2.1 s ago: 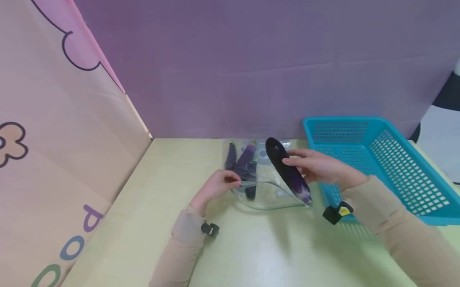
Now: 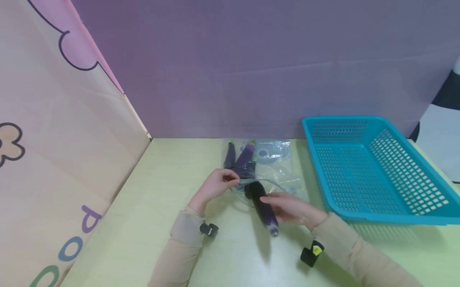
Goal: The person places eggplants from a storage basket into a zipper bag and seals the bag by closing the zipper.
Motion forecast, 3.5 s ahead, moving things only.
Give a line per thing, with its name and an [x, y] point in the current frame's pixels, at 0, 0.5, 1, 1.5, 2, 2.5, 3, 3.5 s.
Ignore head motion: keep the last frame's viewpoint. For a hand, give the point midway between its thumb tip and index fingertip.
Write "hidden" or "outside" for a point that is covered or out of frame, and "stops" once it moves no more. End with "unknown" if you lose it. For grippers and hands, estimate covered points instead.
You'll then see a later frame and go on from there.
large dark purple eggplant: [264, 208] [263, 200] [262, 197] [262, 193] [265, 184] [262, 177] [262, 174] [262, 169]
right hand: [260, 202] [262, 194] [261, 192] [262, 188] [266, 181] [260, 176] [260, 171] [266, 168]

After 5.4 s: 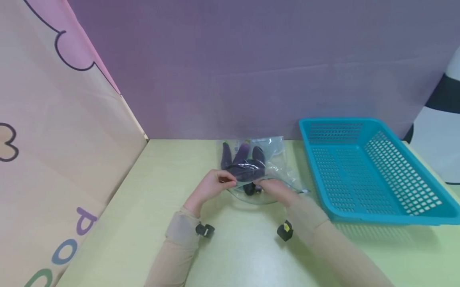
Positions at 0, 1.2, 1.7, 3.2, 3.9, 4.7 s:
clear plastic zipper bag: [259, 171] [254, 171] [253, 172] [247, 168] stops
left hand: [238, 183] [231, 179] [226, 176] [265, 175] [281, 177] [278, 178]

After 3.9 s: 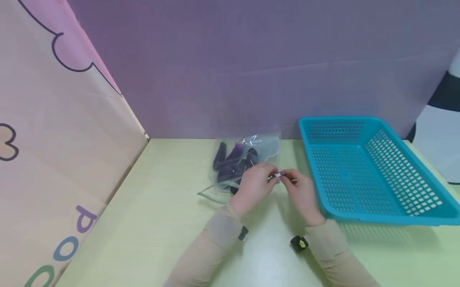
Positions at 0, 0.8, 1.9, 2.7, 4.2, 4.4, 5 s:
left hand: [280, 177] [276, 177] [269, 181] [261, 184] [259, 188] [259, 188] [253, 190]
right hand: [282, 174] [280, 175] [283, 174] [284, 173] [273, 186] [274, 186] [279, 188]

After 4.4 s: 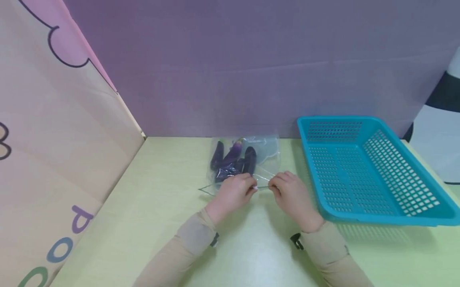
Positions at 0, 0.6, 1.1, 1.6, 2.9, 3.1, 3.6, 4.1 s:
left hand: [257, 188] [251, 189] [245, 191] [240, 192] [229, 194] [227, 194] [223, 194] [218, 194]
right hand: [272, 186] [277, 187] [278, 189] [278, 190] [277, 195] stops

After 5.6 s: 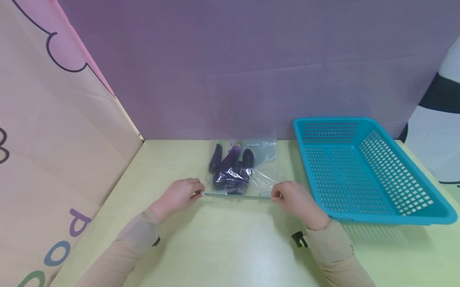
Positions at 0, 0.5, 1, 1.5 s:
left hand: [204, 195] [202, 194] [200, 199] [201, 209]
right hand: [274, 199] [274, 201] [273, 209] [272, 215]

